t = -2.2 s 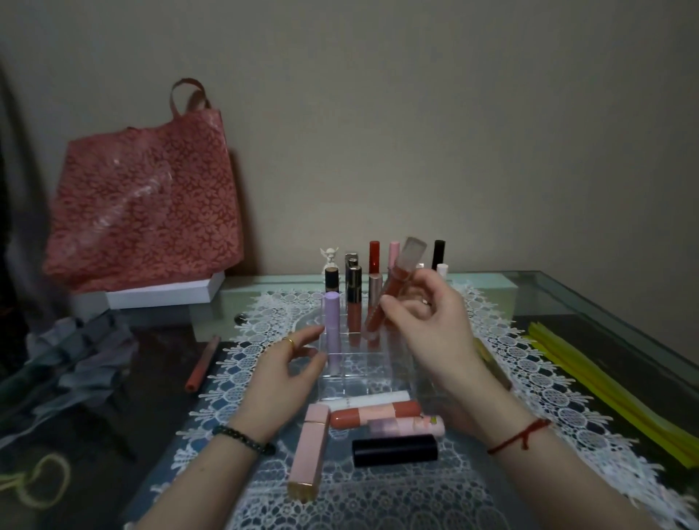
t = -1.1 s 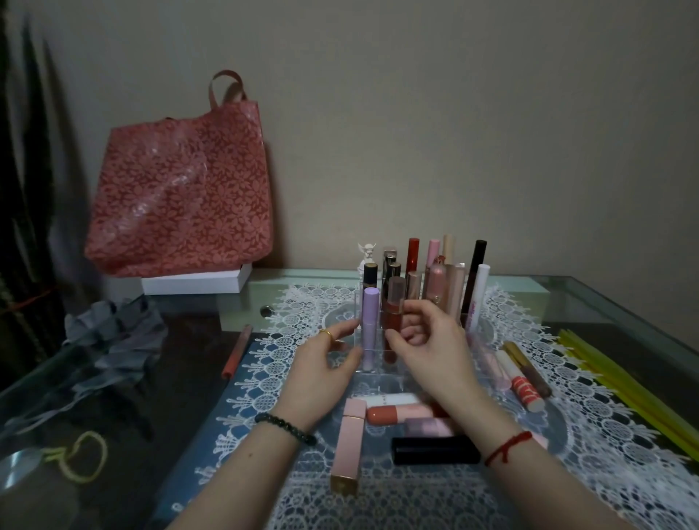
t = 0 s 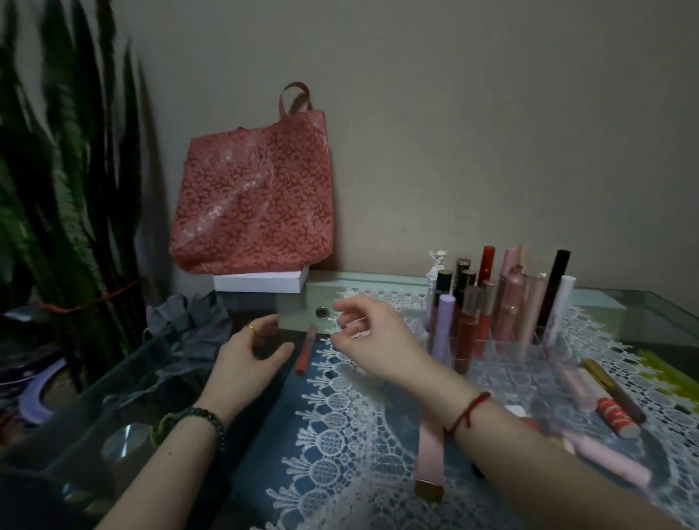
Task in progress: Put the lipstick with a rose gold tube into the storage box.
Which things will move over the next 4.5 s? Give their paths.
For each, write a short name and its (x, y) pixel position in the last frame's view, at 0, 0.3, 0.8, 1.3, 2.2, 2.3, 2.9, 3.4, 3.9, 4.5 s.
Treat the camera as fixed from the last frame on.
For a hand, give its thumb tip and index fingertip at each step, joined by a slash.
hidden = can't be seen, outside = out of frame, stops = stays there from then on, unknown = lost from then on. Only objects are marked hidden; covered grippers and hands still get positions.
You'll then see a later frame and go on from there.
rose gold lipstick tube: (306, 350) (306, 350) (309, 349) (405, 281) (492, 336) (491, 338) (487, 342) stops
left hand: (291, 346)/(283, 315) (311, 367)/(295, 330) (316, 369)/(307, 339) (401, 337)/(394, 289) (438, 361)/(424, 332) stops
right hand: (330, 329)/(328, 300) (304, 327)/(315, 306) (303, 328)/(307, 320) (393, 281)/(412, 240) (485, 337)/(491, 298) (484, 339)/(490, 301) (479, 346)/(486, 310) (480, 343)/(490, 307) (560, 286)/(577, 260) (550, 424)/(530, 381)

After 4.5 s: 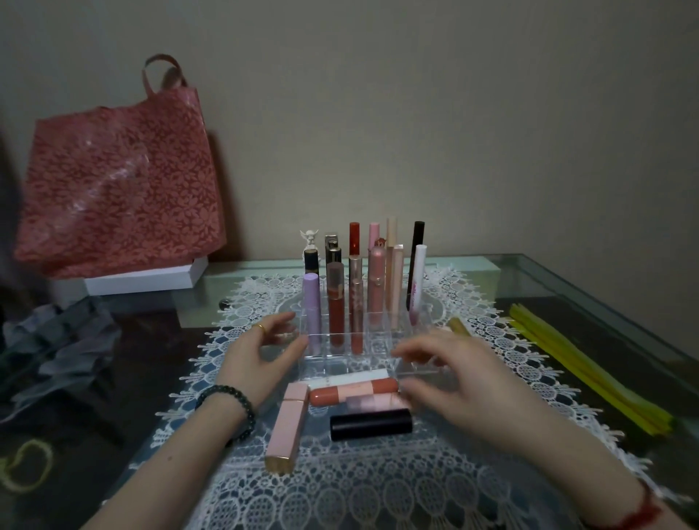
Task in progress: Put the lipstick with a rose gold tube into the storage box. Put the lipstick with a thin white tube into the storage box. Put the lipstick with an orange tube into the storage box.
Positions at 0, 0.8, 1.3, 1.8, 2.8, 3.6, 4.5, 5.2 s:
thin white lipstick tube: (347, 379) (347, 379) (321, 389) (375, 271) (377, 311) stops
orange lipstick tube: (354, 391) (354, 391) (354, 391) (354, 391) (354, 391) (354, 391) (361, 404) (398, 281)
left hand: (307, 338)/(300, 312) (310, 371)/(314, 371) (304, 393)/(312, 387) (306, 351)/(299, 300) (315, 360)/(303, 310) stops
right hand: (388, 381)/(373, 345) (314, 370)/(306, 355) (328, 391)/(318, 386) (373, 267)/(376, 246) (374, 309)/(375, 287) (386, 300)/(388, 265) (343, 407)/(326, 392) (397, 284)/(402, 237)

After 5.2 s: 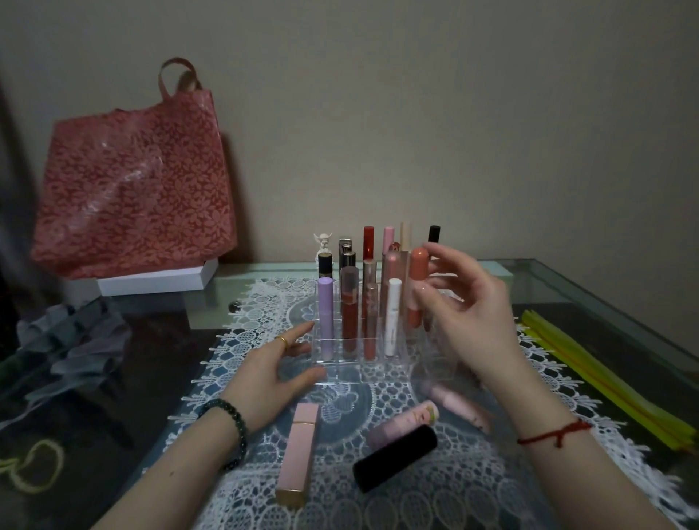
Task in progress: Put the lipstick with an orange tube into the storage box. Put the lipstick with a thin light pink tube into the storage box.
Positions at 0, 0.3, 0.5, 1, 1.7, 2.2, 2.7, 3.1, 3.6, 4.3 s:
orange lipstick tube: (416, 287) (419, 299) (418, 308) (415, 319) stops
thin light pink lipstick tube: (455, 403) (455, 403) (455, 403) (455, 403) (455, 403) (455, 403) (461, 407) (462, 313) (453, 286) (438, 322)
right hand: (414, 290)/(420, 242) (417, 298)/(419, 266) (414, 306)/(415, 276) (409, 318)/(410, 290) (412, 304)/(421, 271) (429, 348)/(419, 325) (435, 405)/(430, 390) (446, 308)/(447, 278) (443, 280)/(456, 263) (429, 318)/(430, 290)

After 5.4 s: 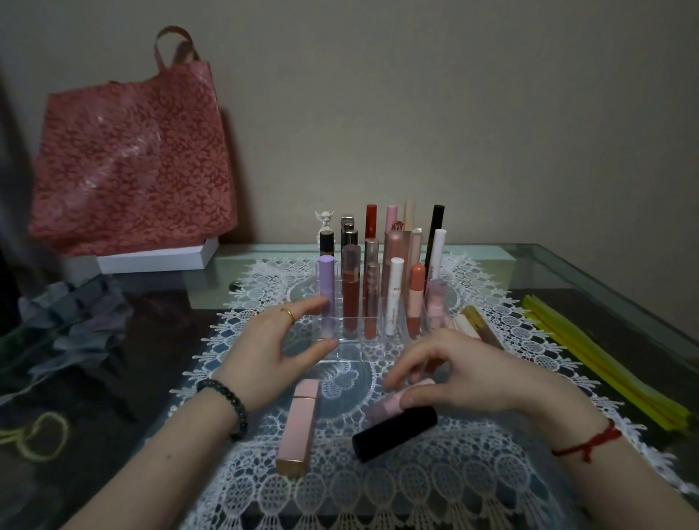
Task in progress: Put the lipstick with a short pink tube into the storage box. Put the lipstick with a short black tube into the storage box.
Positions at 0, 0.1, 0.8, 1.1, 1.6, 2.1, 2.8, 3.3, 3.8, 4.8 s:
short pink lipstick tube: (401, 401) (401, 401) (376, 310) (330, 300) (322, 317) (323, 325) stops
short black lipstick tube: (395, 434) (395, 434) (395, 434) (395, 434) (395, 434) (395, 434) (395, 434) (420, 494) (390, 315) (356, 297)
left hand: (340, 345)/(336, 296) (338, 346)/(332, 295) (333, 335)/(332, 301) (329, 319)/(323, 311) (321, 323)/(320, 309) (316, 323)/(319, 307) (312, 321)/(318, 305) (312, 323)/(316, 308) (307, 314)/(313, 304) (311, 312)/(316, 295)
right hand: (390, 398)/(375, 385) (390, 398)/(375, 388) (373, 316)/(358, 303) (325, 301)/(323, 280) (315, 317)/(320, 296) (314, 320)/(317, 296) (370, 465)/(339, 418) (404, 494)/(372, 476) (385, 339)/(374, 296) (346, 306)/(351, 258)

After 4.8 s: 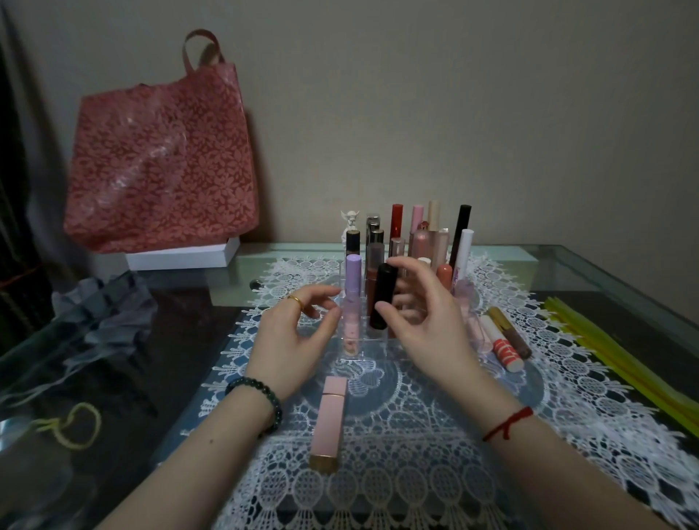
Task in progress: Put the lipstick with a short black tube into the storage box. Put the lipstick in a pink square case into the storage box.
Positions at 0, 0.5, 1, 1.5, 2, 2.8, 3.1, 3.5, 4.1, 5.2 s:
short black lipstick tube: (382, 296) (378, 313) (376, 324) stops
pink square lipstick case: (329, 423) (329, 423) (329, 423) (329, 423) (329, 423) (350, 364) (356, 333) (391, 299) (410, 300) (398, 323)
left hand: (339, 310)/(344, 293) (337, 311)/(340, 295) (335, 312)/(338, 297) (339, 333)/(346, 334) (332, 367)/(341, 378) (350, 397)/(354, 383) (357, 370)/(362, 359) (342, 321)/(346, 313) (360, 350)/(342, 301) (353, 343)/(342, 304)
right hand: (374, 305)/(380, 257) (370, 321)/(375, 285) (370, 326)/(371, 292) (354, 355)/(342, 327) (311, 494)/(291, 438) (356, 355)/(342, 341) (367, 328)/(355, 297) (389, 308)/(395, 259) (405, 304)/(409, 263) (391, 321)/(392, 283)

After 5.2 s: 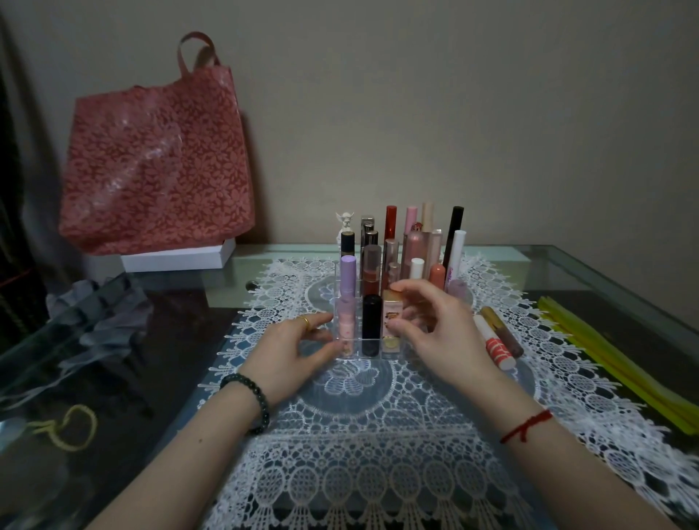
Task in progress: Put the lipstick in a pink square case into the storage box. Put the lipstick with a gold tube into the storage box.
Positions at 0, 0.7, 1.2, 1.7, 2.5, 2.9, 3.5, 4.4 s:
gold lipstick tube: (501, 332) (501, 332) (501, 332) (501, 332) (513, 274) (438, 277) (422, 312) (421, 322)
right hand: (385, 321)/(386, 283) (387, 319)/(390, 278) (462, 243)/(461, 224) (490, 305)/(491, 293) (503, 267)/(512, 232) (429, 277)/(435, 240) (414, 317)/(416, 284) (422, 309)/(419, 275)

